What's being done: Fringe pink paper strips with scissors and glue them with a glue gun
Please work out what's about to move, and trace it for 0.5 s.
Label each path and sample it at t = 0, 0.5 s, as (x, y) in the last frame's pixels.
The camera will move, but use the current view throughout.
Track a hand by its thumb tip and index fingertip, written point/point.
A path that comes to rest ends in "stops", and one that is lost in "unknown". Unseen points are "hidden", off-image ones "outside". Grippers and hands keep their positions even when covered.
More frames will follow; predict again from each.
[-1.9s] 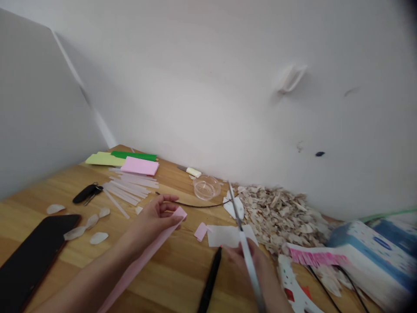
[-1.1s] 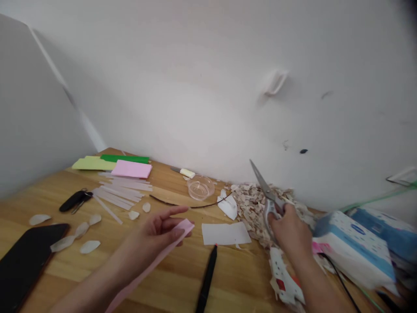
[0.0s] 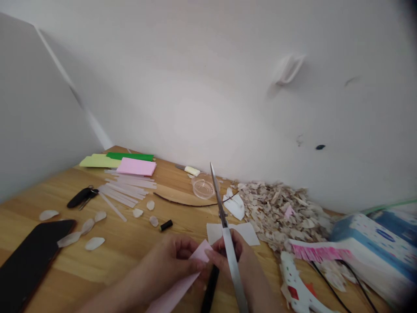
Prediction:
pink paper strip: (180, 288) (191, 248)
left hand: (211, 263)/(208, 263) (209, 245)/(211, 259)

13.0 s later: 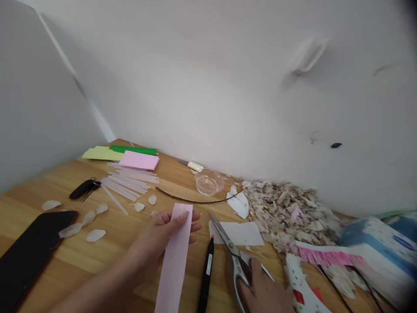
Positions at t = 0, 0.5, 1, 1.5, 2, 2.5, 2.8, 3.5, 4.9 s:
pink paper strip: (175, 261) (190, 276) (216, 297) (209, 304) (209, 298) (210, 300) (209, 302) (206, 289) (198, 297)
left hand: (193, 211)/(196, 213) (202, 239)/(207, 223) (225, 274)/(227, 264) (223, 263)/(213, 279) (219, 254)/(212, 273) (222, 262)/(215, 272) (222, 262)/(215, 271) (220, 263)/(215, 256) (215, 254)/(211, 258)

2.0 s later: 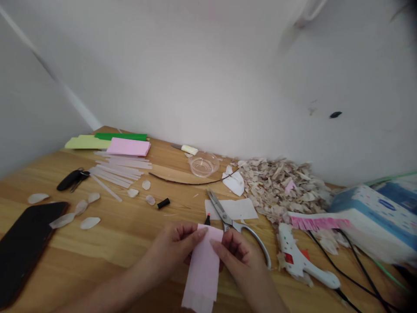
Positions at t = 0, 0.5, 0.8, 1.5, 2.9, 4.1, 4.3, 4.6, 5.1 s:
pink paper strip: (203, 269) (204, 270) (203, 272) (200, 261) (193, 269) (197, 268) (197, 267) (195, 262) (193, 264)
left hand: (211, 229)/(206, 247) (215, 237)/(209, 245) (214, 236)/(209, 245) (212, 238)/(209, 232) (208, 230)/(205, 233) (207, 231)/(204, 237) (206, 233)/(204, 234) (206, 231)/(205, 230) (208, 236)/(202, 244)
right hand: (213, 239)/(223, 253) (211, 242)/(222, 251) (211, 244)/(220, 250) (203, 253)/(209, 265) (192, 268)/(191, 266) (199, 255)/(200, 266) (199, 259)/(198, 263) (196, 262)/(195, 266) (194, 268)/(191, 268)

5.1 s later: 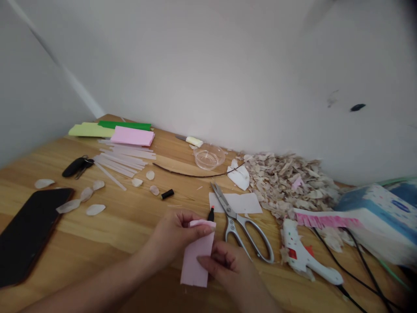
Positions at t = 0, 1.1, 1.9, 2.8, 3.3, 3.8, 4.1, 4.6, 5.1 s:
pink paper strip: (197, 255) (194, 269) (204, 256) (206, 252) (208, 259) (214, 232) (214, 231) (213, 235) (212, 235)
left hand: (214, 228)/(207, 236) (214, 229)/(205, 238) (206, 217)/(201, 225) (219, 231)/(214, 240) (218, 236)/(217, 244) (223, 236)/(226, 244) (211, 215)/(223, 230) (221, 230)/(221, 240) (217, 230)/(219, 243)
right hand: (198, 258)/(194, 258) (196, 271)/(193, 273) (204, 260)/(203, 261) (211, 254)/(207, 255) (225, 261)/(212, 258) (225, 239)/(221, 255) (224, 240)/(220, 257) unknown

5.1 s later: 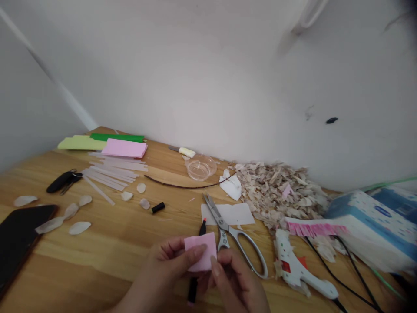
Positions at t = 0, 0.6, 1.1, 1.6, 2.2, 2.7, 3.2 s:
pink paper strip: (201, 252) (200, 251) (205, 249) (208, 248) (211, 249) (204, 258) (206, 262)
left hand: (205, 246)/(208, 261) (206, 248)/(205, 252) (214, 259)/(210, 259) (212, 261)/(208, 266) (212, 260)/(219, 249) (209, 246)/(200, 255) (211, 249)/(206, 257)
right hand: (214, 256)/(213, 266) (209, 257)/(210, 279) (213, 256)/(211, 275) (217, 254)/(216, 274) (208, 262)/(200, 261) (199, 274)/(190, 266) (216, 250)/(214, 271)

